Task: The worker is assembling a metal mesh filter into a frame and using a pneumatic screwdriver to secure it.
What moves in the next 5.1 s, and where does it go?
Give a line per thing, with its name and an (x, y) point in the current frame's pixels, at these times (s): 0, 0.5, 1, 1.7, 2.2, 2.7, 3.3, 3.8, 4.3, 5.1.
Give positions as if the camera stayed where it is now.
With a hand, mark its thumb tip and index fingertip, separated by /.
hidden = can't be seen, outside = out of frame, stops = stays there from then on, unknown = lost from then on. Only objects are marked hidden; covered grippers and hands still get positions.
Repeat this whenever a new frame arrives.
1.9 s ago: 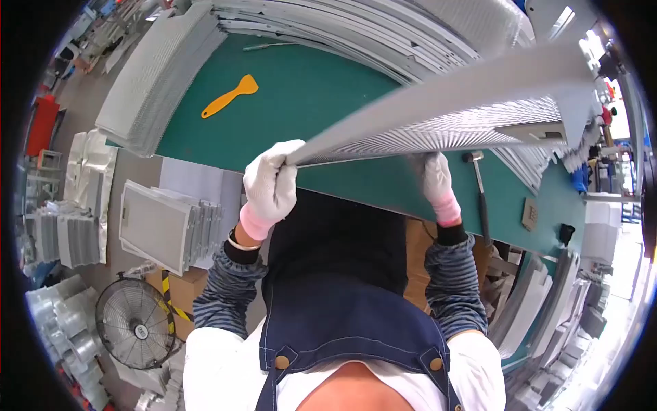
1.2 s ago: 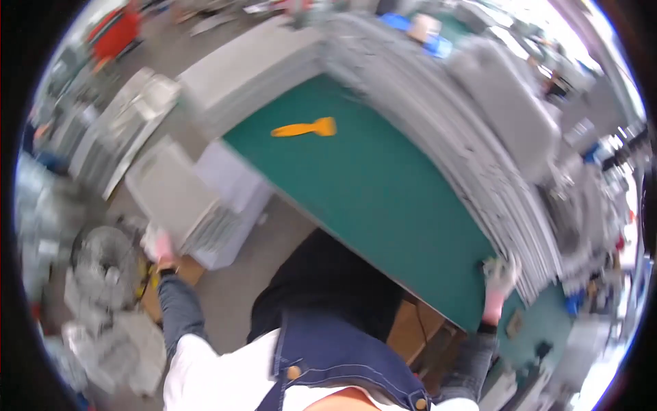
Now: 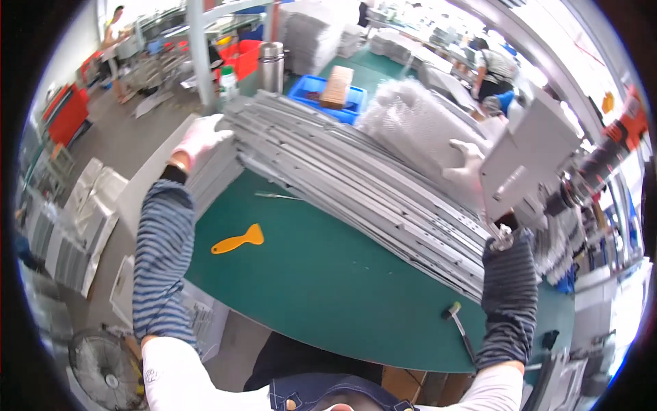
notched metal mesh sheet: (154, 175) (154, 175) (160, 165) (140, 125) (42, 167) (331, 293) (414, 275) (444, 292) (354, 331) (363, 320)
notched metal mesh sheet: hidden hidden hidden hidden hidden hidden hidden (605, 273) (459, 356) hidden
left hand: (223, 133)/(214, 111) (224, 113)/(217, 95) (238, 138)/(228, 116) (192, 79)/(169, 59) unknown
right hand: (446, 167)/(450, 145) (428, 177)/(444, 141) (437, 169)/(446, 138) (432, 182)/(443, 151) (448, 169)/(452, 143) (508, 157)/(511, 142) (566, 156)/(568, 146) (608, 304)/(616, 299) (499, 358)/(509, 344) (396, 328)/(395, 315)

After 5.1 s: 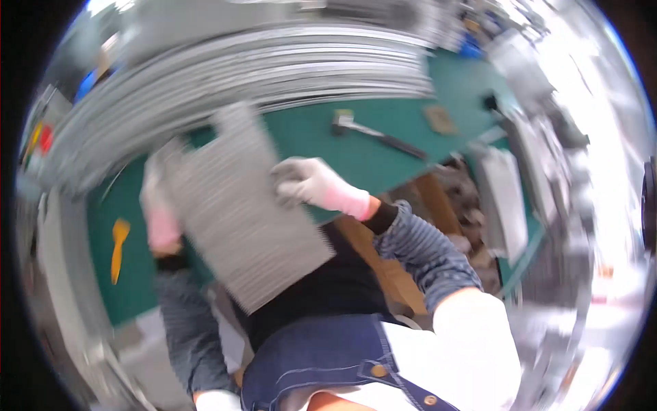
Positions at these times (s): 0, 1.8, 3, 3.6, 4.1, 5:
notched metal mesh sheet: (244, 211) (251, 206) (265, 262) (291, 287) (286, 256) (277, 260)
small gray latch plate: hidden hidden hidden hidden (436, 116) (249, 152)
left hand: (154, 159)/(170, 147) (153, 147)/(173, 134) (166, 215)/(171, 191) (245, 249)/(243, 223) (262, 203)/(257, 201) (263, 213)/(274, 171)
right hand: (290, 188)/(282, 176) (540, 174)/(545, 161) (341, 304)/(334, 292) (281, 224)/(274, 209) (435, 127)/(445, 113) (258, 151)/(249, 145)

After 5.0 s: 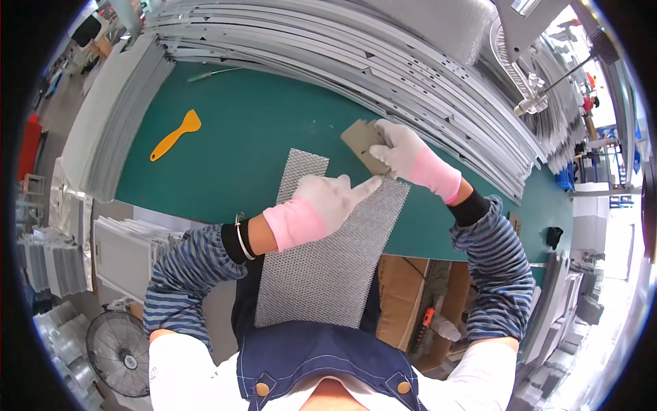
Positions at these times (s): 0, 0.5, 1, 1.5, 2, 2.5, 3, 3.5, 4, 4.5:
notched metal mesh sheet: (323, 252) (331, 250) (326, 250) (342, 256) (330, 248) (319, 245) (318, 247) (324, 247) (323, 254) (341, 271)
small gray latch plate: (365, 145) (355, 167) (342, 181) (344, 185) (341, 184) (344, 171) (328, 170) (352, 185) (364, 188) (382, 215)
long aluminum frame strip: hidden hidden hidden hidden hidden hidden hidden hidden (384, 88) (376, 125)
left hand: (339, 204)/(374, 176) (324, 141)/(340, 119) (320, 168)/(322, 165) (328, 177)/(334, 171) (286, 165)/(295, 126) (310, 168)/(301, 160) (308, 197)/(305, 152) (282, 157)/(294, 162) (300, 171)/(313, 151) (307, 197)/(325, 150)
right hand: (375, 151)/(368, 139) (363, 169)/(350, 157) (351, 194)/(346, 176) (351, 211)/(349, 192) (351, 210)/(351, 192) (350, 201)/(355, 169) (326, 193)/(337, 145) (444, 133)/(446, 125) (504, 156)/(504, 135) (516, 222)/(515, 204)

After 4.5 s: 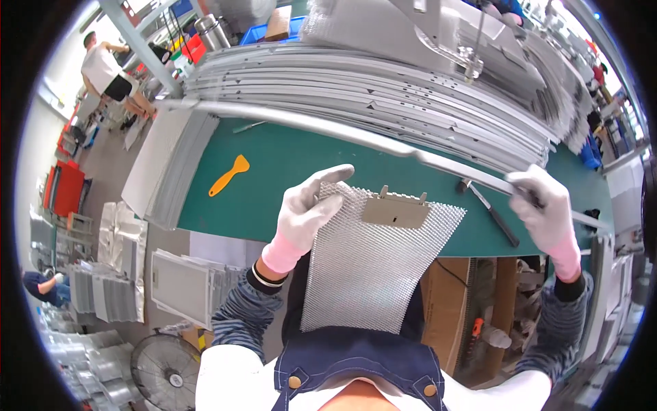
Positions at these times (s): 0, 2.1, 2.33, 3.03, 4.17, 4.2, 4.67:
notched metal mesh sheet: (368, 262) (347, 296) (361, 298) (385, 250) (271, 160) (308, 192) (346, 298)
small gray latch plate: (395, 212) (381, 249) (405, 241) (428, 182) (176, 178) (214, 207) (263, 290)
long aluminum frame strip: (380, 144) (330, 212) (327, 184) (365, 158) (159, 171) (196, 197) (253, 296)
left hand: (334, 203)/(344, 169) (288, 221)/(299, 187) (331, 228)/(331, 199) (337, 277)/(332, 274) (270, 239)/(284, 232) (303, 252)/(320, 251) (321, 259)/(320, 241)
right hand: (518, 197)/(513, 180) (485, 257)/(453, 207) (409, 234)/(397, 189) (422, 179)/(419, 154) (385, 149)/(393, 146) (413, 172)/(418, 169) (417, 267)/(409, 258)

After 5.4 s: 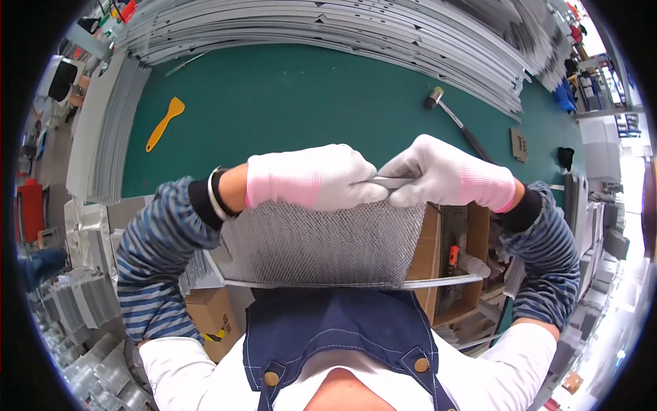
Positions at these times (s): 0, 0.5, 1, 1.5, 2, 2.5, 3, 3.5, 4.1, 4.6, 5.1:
notched metal mesh sheet: (318, 236) (321, 237) (264, 81) (345, 239) (349, 238) (345, 240) (337, 236) (323, 226) (314, 236) (305, 200) (413, 10)
small gray latch plate: hidden hidden hidden (445, 244) (439, 240) (433, 237) hidden hidden hidden (383, 156) (347, 207)
long aluminum frame strip: (212, 262) (205, 193) (444, 31) (461, 243) (447, 239) (443, 249) (438, 250) (408, 165) (406, 182) (387, 140) (563, 86)
left hand: (377, 200)/(352, 188) (347, 195)/(351, 162) (204, 137)/(191, 131) (348, 205)/(339, 192) (270, 218)/(260, 209) (264, 210)/(268, 198) (260, 204)/(268, 189) (247, 195)/(259, 181) (266, 202)/(263, 184) (218, 204)/(227, 186) (185, 31)/(174, 17)
right hand: (393, 204)/(377, 186) (412, 207)/(401, 188) (419, 113)/(420, 105) (382, 195)/(392, 169) (335, 204)/(344, 189) (304, 208)/(311, 194) (280, 202)/(293, 195) (287, 189)/(292, 179) (302, 191)/(297, 169) (370, 235)/(333, 195) (430, 112)/(427, 83)

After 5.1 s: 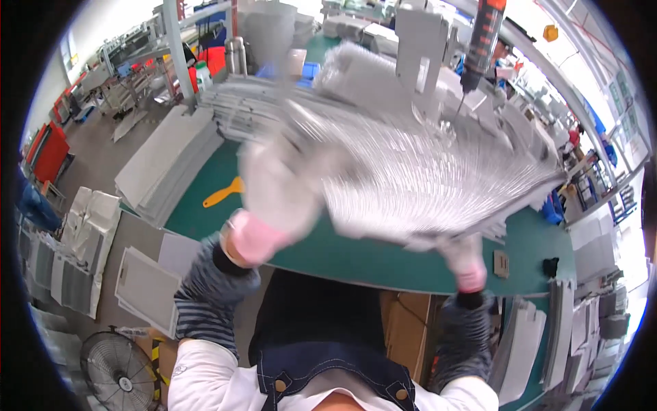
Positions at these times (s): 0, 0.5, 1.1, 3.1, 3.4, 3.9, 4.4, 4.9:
notched metal mesh sheet: (421, 175) (342, 247) (328, 276) (353, 192) (312, 165) (310, 172) (319, 168) (318, 166)
small gray latch plate: (358, 295) (311, 332) hidden hidden (273, 144) (272, 145) (284, 138) (285, 137)
long aluminum frame strip: (503, 211) (276, 270) (265, 288) (374, 177) (297, 133) (300, 146) (314, 139) (314, 136)
small mallet with black handle: (449, 252) (449, 252) (449, 252) (449, 252) (449, 252) (439, 232) (451, 197) (439, 217)
left hand: (311, 158)/(305, 143) (322, 185)/(305, 184) (374, 250)/(407, 235) (357, 171)/(348, 138) (399, 207)/(386, 179) (384, 207)/(374, 198) (390, 201)/(382, 190) (391, 204)/(381, 192)
right hand: (424, 237)/(425, 218) (416, 194)/(409, 192) (426, 234)/(405, 200) (414, 214)/(416, 215) (420, 226)/(418, 213) (434, 227)/(435, 214) (418, 196)/(416, 194) (414, 217)/(405, 202)

